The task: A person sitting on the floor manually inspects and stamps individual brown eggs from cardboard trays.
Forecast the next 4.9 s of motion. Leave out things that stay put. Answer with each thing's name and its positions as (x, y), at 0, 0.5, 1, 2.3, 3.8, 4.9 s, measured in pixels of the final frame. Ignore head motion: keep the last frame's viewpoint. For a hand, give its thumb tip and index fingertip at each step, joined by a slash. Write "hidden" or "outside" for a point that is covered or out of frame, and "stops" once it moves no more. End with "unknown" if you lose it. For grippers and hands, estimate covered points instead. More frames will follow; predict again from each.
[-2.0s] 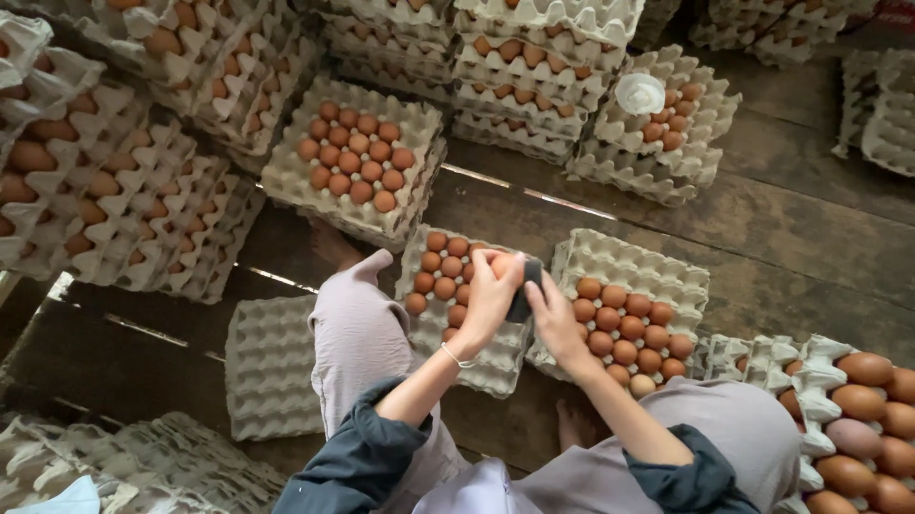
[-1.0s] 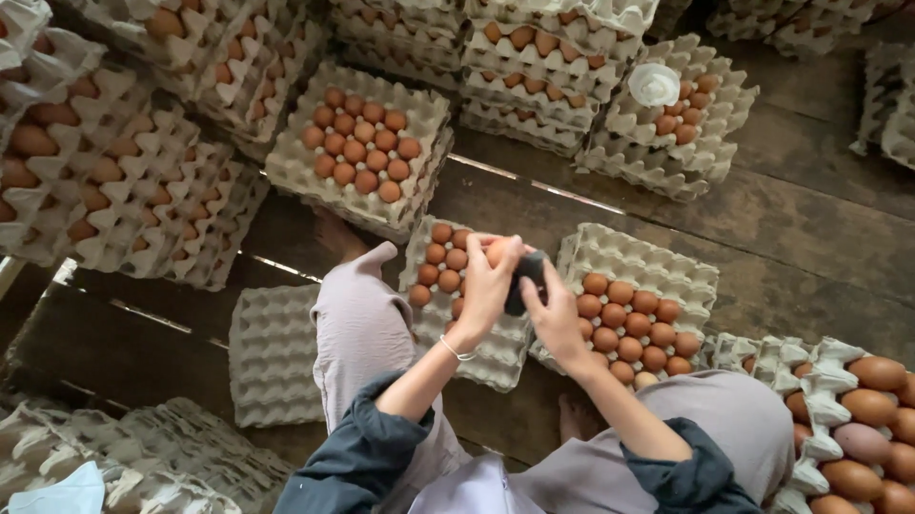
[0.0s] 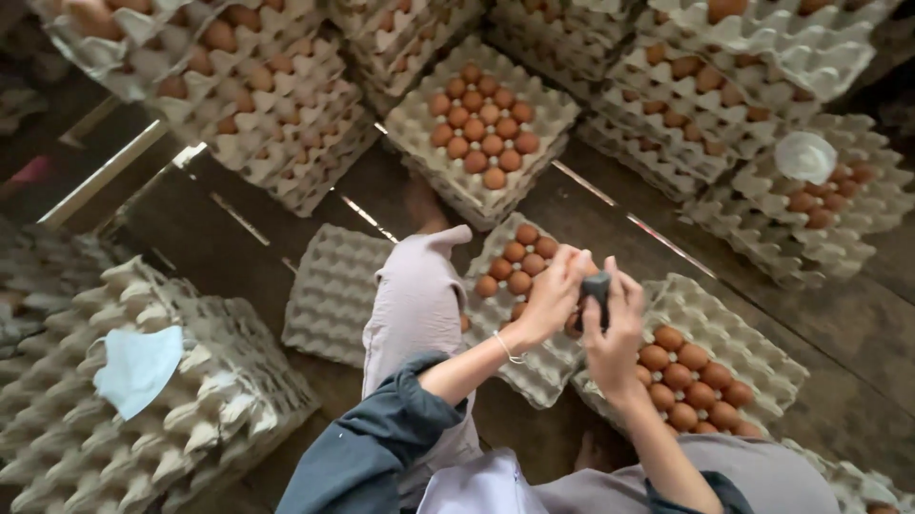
dark scrubbing sponge: (595, 296) (592, 292) (597, 287) (583, 285) (569, 290) (586, 282)
brown egg: (583, 271) (573, 268) (575, 263) (559, 260) (555, 263) (562, 273)
left hand: (590, 254)/(592, 265) (599, 261)/(566, 250) (582, 268)/(590, 284) (586, 247)/(570, 251) (561, 247)/(555, 255) (581, 268)/(564, 264)
right hand: (588, 298)/(608, 259) (600, 281)/(585, 263) (593, 287)/(604, 250) (578, 286)/(592, 250) (558, 297)/(571, 254) (579, 279)/(585, 244)

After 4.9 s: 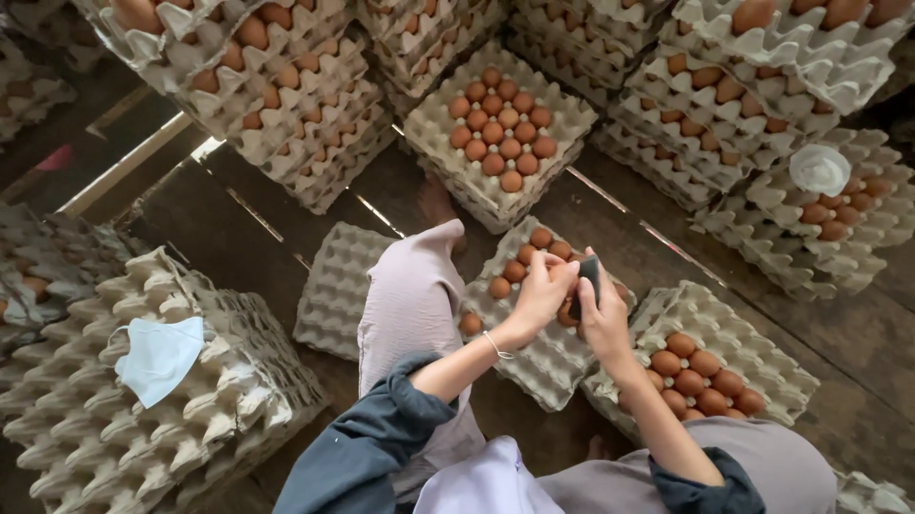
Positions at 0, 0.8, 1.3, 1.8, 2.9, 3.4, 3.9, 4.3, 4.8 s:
dark scrubbing sponge: (586, 283) (580, 283) (588, 282) (590, 294) (633, 329) (781, 379) (762, 411) (728, 428) (762, 423)
brown egg: (563, 274) (557, 268) (561, 278) hidden (623, 303) (778, 365) (755, 407) stops
left hand: (582, 269)/(566, 265) (576, 253)/(558, 256) (577, 271)/(570, 270) (581, 267)/(590, 280) (626, 274)/(623, 285) (630, 292)/(630, 295) (637, 305)/(638, 308) (631, 303)/(633, 306) (620, 295)/(618, 298)
right hand: (580, 280)/(587, 246) (568, 291)/(585, 248) (581, 286)/(587, 253) (582, 297)/(595, 259) (609, 326)/(639, 289) (767, 357)/(787, 365) (750, 403)/(763, 412) (783, 425)/(775, 437) (749, 403)/(748, 411)

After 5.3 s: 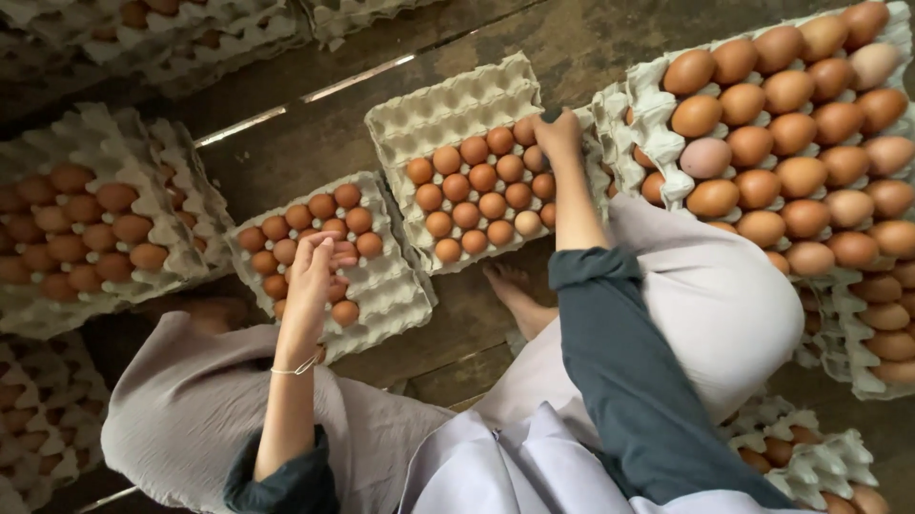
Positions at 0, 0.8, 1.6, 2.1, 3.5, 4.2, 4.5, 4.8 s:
dark scrubbing sponge: (550, 114) (563, 139) (570, 144) (442, 154) hidden (533, 123) (525, 97) (471, 109)
brown egg: (526, 131) (526, 131) (526, 131) (526, 131) (526, 131) (525, 123) (510, 92) (462, 108)
left hand: (326, 239)/(336, 233) (334, 237)/(341, 234) (337, 239)/(343, 234) (342, 242)/(346, 236) (345, 246)/(344, 243) (344, 250)/(342, 247) stops
right hand: (535, 117)/(548, 115) (556, 118)/(558, 122) (557, 128)/(561, 132) (443, 171)/(436, 146) (531, 125)/(546, 132) (523, 133)/(533, 109) (505, 104)/(520, 80) (462, 120)/(471, 98)

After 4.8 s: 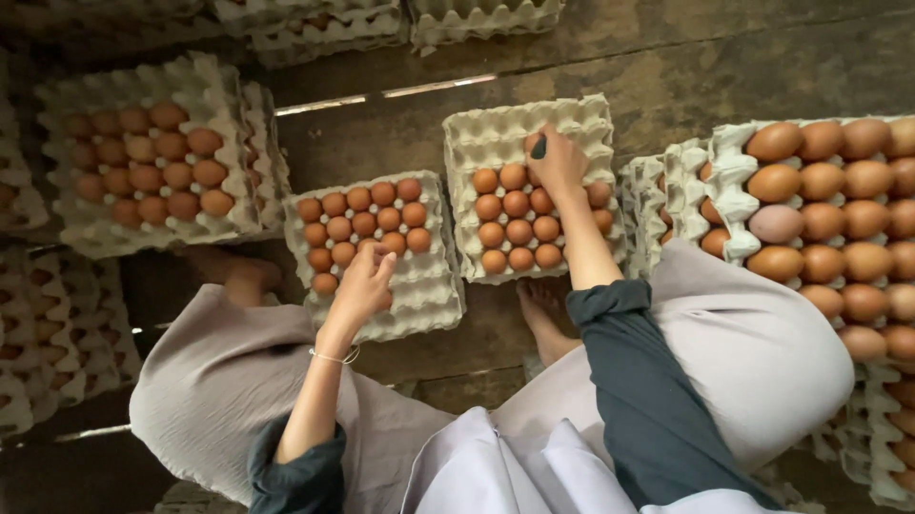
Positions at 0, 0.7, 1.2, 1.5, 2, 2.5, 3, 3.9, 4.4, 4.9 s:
dark scrubbing sponge: (539, 146) (571, 125) (540, 131) (440, 180) (425, 249) (404, 250) (376, 244) (416, 240) (380, 263) (350, 270)
brown egg: (417, 240) (417, 240) (417, 240) (417, 240) (416, 246) (354, 255) (338, 266) (413, 250) (386, 281) (269, 303)
left hand: (396, 257)/(391, 252) (374, 262)/(368, 255) (333, 278)/(327, 276) (308, 285)/(310, 284) (273, 295)/(282, 289) (327, 264)/(339, 260) (316, 242)/(327, 244) (403, 216)/(401, 224) (370, 243)/(390, 254) (241, 281)/(278, 272)
right hand: (528, 154)/(541, 135) (555, 127)/(565, 119) (528, 142)/(545, 126) (434, 199)/(426, 175) (432, 264)/(410, 236) (370, 262)/(355, 223) (346, 267)/(345, 204) (401, 232)/(399, 216) (375, 272)/(361, 244) (340, 281)/(318, 249)

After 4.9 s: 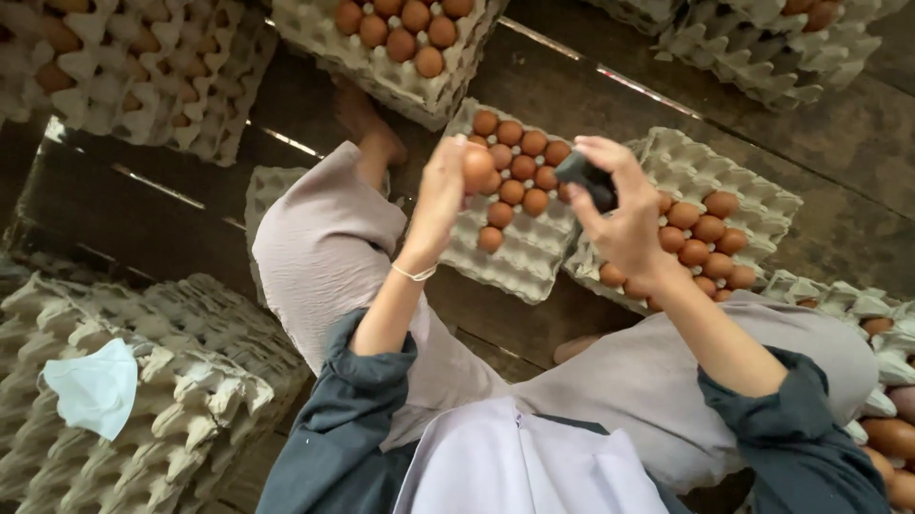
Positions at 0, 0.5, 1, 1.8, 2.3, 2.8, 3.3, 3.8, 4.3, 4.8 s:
dark scrubbing sponge: (586, 178) (562, 207) (560, 230) (583, 229) (588, 230) (584, 237) (547, 255) (568, 241) (559, 227) (559, 236)
brown egg: (476, 167) (549, 242) (548, 251) (571, 248) (579, 248) (567, 253) (530, 267) (558, 244) (556, 245) (561, 226)
left hand: (462, 137)/(482, 150) (548, 216)/(549, 228) (546, 202)/(559, 220) (567, 213)/(574, 232) (575, 207)/(583, 229) (567, 215)/(563, 237) (528, 234)/(520, 247) (557, 226)/(539, 224) (540, 219)/(544, 239) (548, 204)/(551, 220)
right hand: (567, 182)/(577, 146) (554, 212)/(550, 197) (552, 230)/(551, 204) (579, 223)/(577, 210) (581, 232)/(585, 205) (578, 237)/(584, 214) (539, 259)/(549, 240) (567, 230)/(562, 226) (557, 232)/(555, 209) (557, 240)/(558, 208)

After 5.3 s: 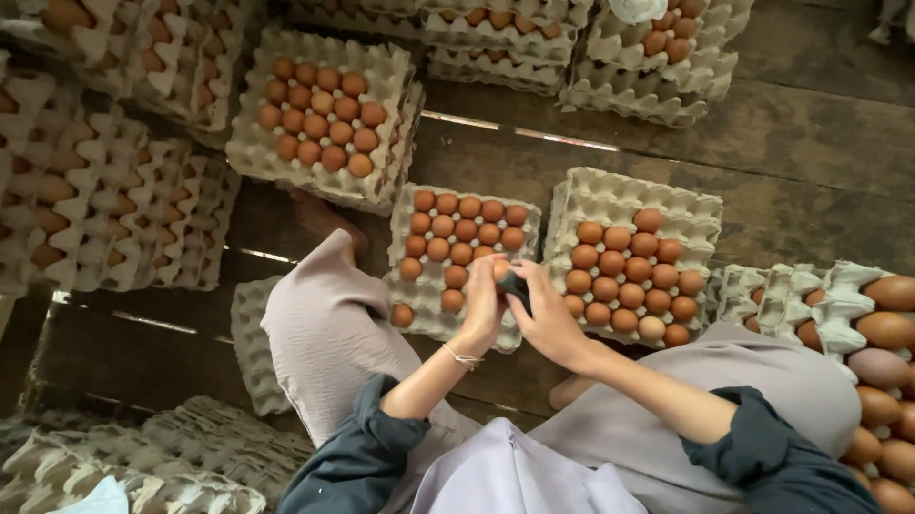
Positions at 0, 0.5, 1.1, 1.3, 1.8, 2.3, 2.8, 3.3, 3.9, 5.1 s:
dark scrubbing sponge: (513, 287) (524, 286) (572, 245) (634, 206) (624, 225) (681, 217) (533, 246) (493, 260) (500, 244) (493, 229)
brown egg: (497, 267) (517, 277) (572, 238) (633, 202) (621, 218) stops
brown egg: (489, 233) (489, 233) (489, 233) (489, 233) (489, 233) (489, 233) (489, 233) (489, 233) (498, 233) (454, 222)
left hand: (492, 253)/(505, 252) (508, 261)/(520, 272) (501, 256)/(524, 260) (503, 253)/(526, 258) (504, 263)/(517, 266) (459, 251)/(464, 253) (412, 248)/(412, 243) (395, 255)/(393, 248) (388, 255)/(386, 247) (407, 248)/(408, 242)
right hand: (507, 295)/(509, 266) (517, 304)/(513, 262) (551, 260)/(556, 234) (612, 215)/(630, 196) (614, 231)/(623, 214) (671, 198)/(676, 190) (527, 257)/(524, 242) (493, 269)/(487, 244) (496, 258)/(497, 246) (458, 224)/(464, 207)

